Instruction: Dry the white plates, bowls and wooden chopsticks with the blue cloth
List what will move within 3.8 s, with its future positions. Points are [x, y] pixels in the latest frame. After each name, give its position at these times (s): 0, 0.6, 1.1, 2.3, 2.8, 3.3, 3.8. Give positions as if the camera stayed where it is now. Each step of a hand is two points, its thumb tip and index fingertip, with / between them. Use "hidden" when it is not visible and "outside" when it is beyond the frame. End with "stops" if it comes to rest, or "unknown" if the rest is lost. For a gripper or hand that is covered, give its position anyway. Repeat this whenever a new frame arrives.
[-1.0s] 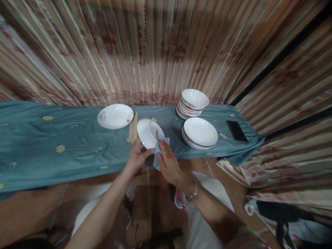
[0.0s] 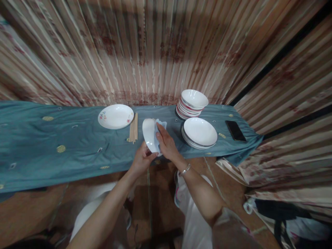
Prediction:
blue cloth: [159, 134] [164, 139] [162, 152] [160, 132] [162, 131] [162, 136] [164, 147]
right hand: [158, 133]/[155, 123] [162, 138]/[159, 132] [162, 146]/[159, 139] [159, 133]/[156, 123] [163, 127]/[160, 121] [164, 132]/[162, 129] [166, 139]/[165, 136]

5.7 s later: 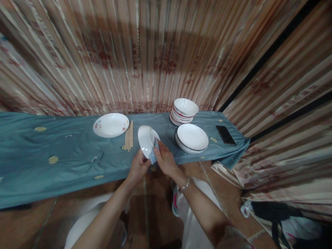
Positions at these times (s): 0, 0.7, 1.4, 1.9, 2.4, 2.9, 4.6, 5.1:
white floral plate: [148, 142] [157, 138] [164, 137] [178, 134] [188, 135] [192, 136] stops
blue cloth: [154, 151] [164, 156] [170, 157] [182, 154] [184, 155] [188, 154] hidden [140, 152]
left hand: [156, 158]/[152, 148] [152, 163]/[164, 149] [158, 153]/[166, 140] [167, 142]/[160, 131] [175, 139]/[169, 128] [180, 137]/[177, 128] [110, 140]/[110, 137] [113, 140]/[112, 135]
right hand: [156, 148]/[155, 139] [158, 154]/[158, 146] [174, 146]/[170, 144] [187, 142]/[183, 138] [190, 144]/[184, 145] [194, 144]/[187, 146] unknown

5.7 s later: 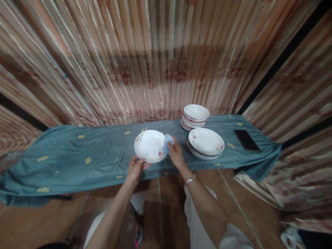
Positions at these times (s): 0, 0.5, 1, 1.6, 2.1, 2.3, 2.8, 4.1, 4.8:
white floral plate: [151, 146] [156, 151] [158, 149] [161, 147] stops
blue cloth: [168, 144] [162, 152] [165, 153] [153, 156] [158, 144] [163, 144] [168, 153] [161, 151] [158, 159]
left hand: [145, 159]/[140, 157] [150, 159]/[145, 158] [150, 155]/[147, 152] [152, 154]/[147, 146] [155, 158]/[148, 146] stops
right hand: [169, 142]/[167, 137] [164, 153]/[161, 146] [164, 155]/[165, 159] [154, 157]/[148, 153] [159, 147]/[156, 139] [164, 149]/[161, 141] [168, 155]/[166, 157] [162, 151]/[159, 145] [158, 160]/[153, 157]

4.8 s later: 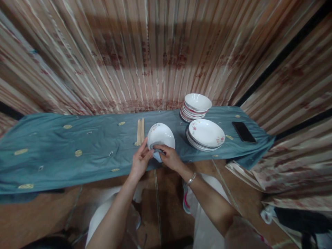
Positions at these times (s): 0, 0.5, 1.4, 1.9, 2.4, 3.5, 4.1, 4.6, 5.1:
blue cloth: [157, 151] [155, 136] [171, 139] [170, 141] [171, 151] [150, 146] [162, 160] [169, 157] [168, 138]
left hand: [154, 151]/[148, 137] [157, 151]/[152, 138] [158, 153]/[152, 139] [157, 152]/[150, 138] [156, 151]/[148, 138] [151, 150]/[151, 143] [152, 152]/[144, 140] [162, 157]/[161, 155] [151, 141]/[151, 144]
right hand: [157, 153]/[152, 149] [157, 141]/[154, 129] [174, 137]/[175, 133] [172, 139]/[168, 135] [172, 151]/[169, 152] [150, 142]/[148, 141] [167, 162]/[161, 161] [171, 157]/[166, 158] [172, 146]/[167, 132]

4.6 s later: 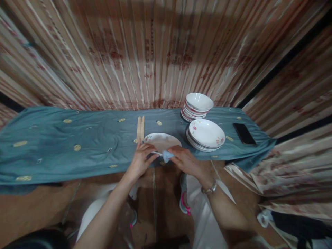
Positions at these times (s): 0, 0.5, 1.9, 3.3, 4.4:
white floral plate: [162, 143] [159, 136] [147, 130] [148, 129] [152, 129]
blue cloth: [167, 156] [167, 136] [156, 126] [158, 126] [154, 142]
left hand: [160, 155]/[160, 153] [149, 139]/[149, 142] [135, 131]/[137, 131] [136, 131]/[138, 128] [143, 130]/[145, 129]
right hand: [170, 156]/[165, 156] [171, 144]/[166, 130] [156, 129]/[161, 117] [159, 130]/[162, 119] [148, 155]/[152, 138]

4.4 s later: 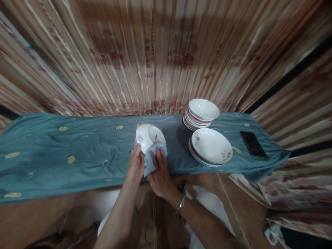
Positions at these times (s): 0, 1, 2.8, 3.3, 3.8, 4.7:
white floral plate: [150, 141] [151, 143] [156, 143] [162, 141] [162, 144] [156, 144]
blue cloth: [153, 157] [156, 164] [164, 160] [162, 151] [176, 139] hidden
left hand: [141, 143]/[144, 140] [139, 144]/[141, 140] [148, 150]/[148, 147] [155, 151]/[156, 150] [157, 153]/[158, 152] [148, 147]/[148, 145]
right hand: [146, 171]/[150, 152] [155, 173]/[154, 157] [156, 170]/[159, 153] [156, 161]/[162, 142] [171, 139]/[164, 150] unknown

